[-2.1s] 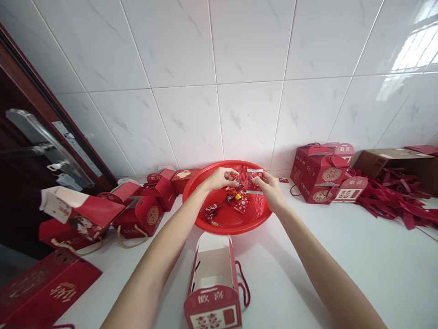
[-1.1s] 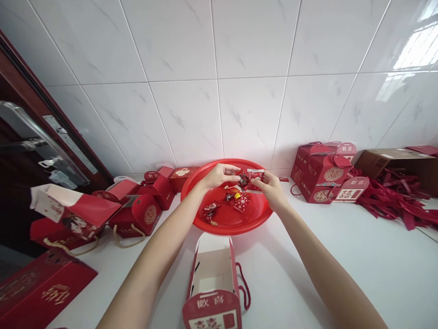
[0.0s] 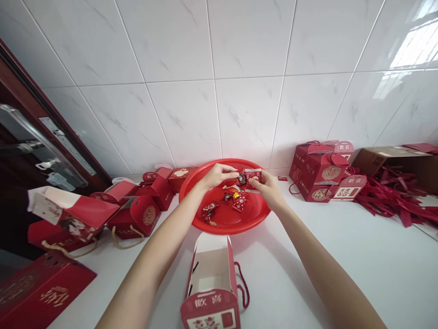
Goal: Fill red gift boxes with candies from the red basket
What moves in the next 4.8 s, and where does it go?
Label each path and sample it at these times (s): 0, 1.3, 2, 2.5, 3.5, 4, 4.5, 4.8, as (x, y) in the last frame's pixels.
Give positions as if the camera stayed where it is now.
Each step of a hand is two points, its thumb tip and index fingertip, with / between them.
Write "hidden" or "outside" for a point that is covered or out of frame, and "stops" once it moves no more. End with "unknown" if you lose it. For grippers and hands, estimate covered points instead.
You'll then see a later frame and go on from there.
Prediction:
handful of red wrapped candies: (251, 180) (252, 180) (253, 181) (254, 180) (257, 176) (259, 177) (254, 191) (256, 198)
left hand: (242, 176)/(239, 180) (230, 193)/(222, 192) (232, 192)/(232, 187) (233, 193)/(240, 192) (238, 209)/(242, 200) (237, 180)/(236, 175) (233, 199)/(230, 184) (231, 205)/(221, 190)
right hand: (247, 178)/(247, 174) (247, 175)/(250, 176) (248, 175)/(250, 177) (251, 172)/(252, 174) (258, 168)/(257, 168) (258, 164)/(254, 167) (247, 179)/(246, 177) (247, 189)/(244, 181)

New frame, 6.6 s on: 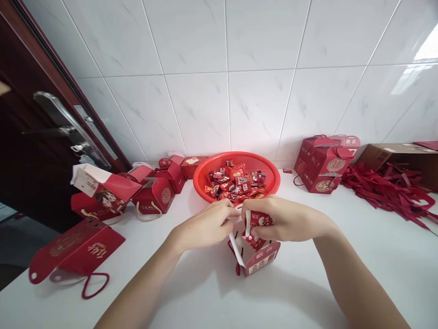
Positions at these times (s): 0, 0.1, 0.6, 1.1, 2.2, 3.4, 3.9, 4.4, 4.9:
red gift box with white label and cord handles: (255, 249) (255, 248) (256, 247) (257, 243) (248, 230) (250, 235) (253, 235) (253, 232) (254, 232)
handful of red wrapped candies: (258, 226) (257, 228) (258, 231) (255, 229) (248, 230) (249, 238) stops
left hand: (231, 221)/(237, 231) (231, 222)/(238, 233) (235, 222)/(237, 234) (233, 220)/(242, 229) (226, 212)/(242, 214) (231, 217)/(243, 222) (229, 215)/(244, 217) stops
right hand: (260, 232)/(254, 230) (259, 236)/(249, 235) (261, 238)/(250, 238) (261, 224)/(259, 226) (256, 226)/(260, 234) (259, 237)/(256, 242) (257, 229)/(254, 235) (266, 228)/(261, 239) (256, 230)/(259, 240)

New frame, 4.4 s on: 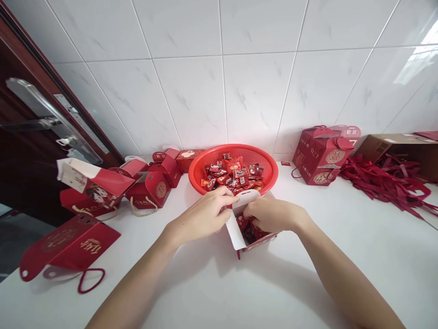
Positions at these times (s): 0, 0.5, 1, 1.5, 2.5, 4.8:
red gift box with white label and cord handles: (250, 226) (251, 226) (250, 226) (249, 226) (247, 233) (248, 240)
left hand: (224, 209)/(239, 211) (226, 210)/(240, 212) (226, 210)/(237, 217) (224, 207)/(239, 211) (249, 223)/(246, 203) (250, 232)/(244, 223)
right hand: (263, 221)/(257, 232) (253, 223)/(255, 233) (258, 224)/(255, 231) (254, 216)/(246, 223) unknown

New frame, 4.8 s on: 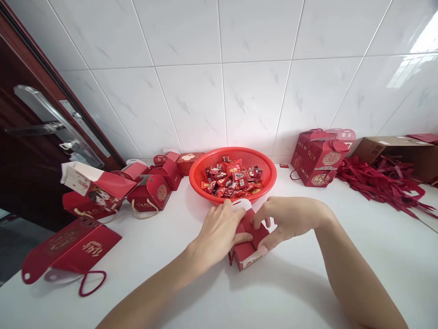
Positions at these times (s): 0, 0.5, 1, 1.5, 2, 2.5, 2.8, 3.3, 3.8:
red gift box with white label and cord handles: (248, 240) (249, 241) (248, 241) (251, 242) (240, 243) (238, 241) (238, 241) (236, 244) (251, 230)
left hand: (250, 232)/(243, 224) (252, 230)/(244, 228) (244, 224)/(247, 218) (253, 236)/(247, 231) (236, 240)/(240, 227) (236, 240)/(238, 224) (235, 242)/(239, 225) (235, 234)/(237, 220) (250, 221)/(256, 187)

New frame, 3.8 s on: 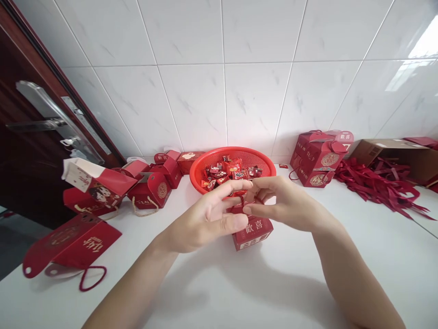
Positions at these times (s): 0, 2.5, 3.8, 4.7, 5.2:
red gift box with white label and cord handles: (250, 227) (346, 175) stops
red gift box with gold print and cord handle: (76, 244) (76, 244) (115, 243) (229, 259) (236, 249)
left hand: (250, 217)/(256, 185) (236, 193)/(239, 195) (117, 213)/(119, 217) (250, 218)/(257, 209) (212, 242)/(227, 241)
right hand: (245, 209)/(251, 209) (355, 140)/(353, 146) (267, 278)/(267, 288) (245, 242)/(258, 251) (255, 222)/(270, 236)

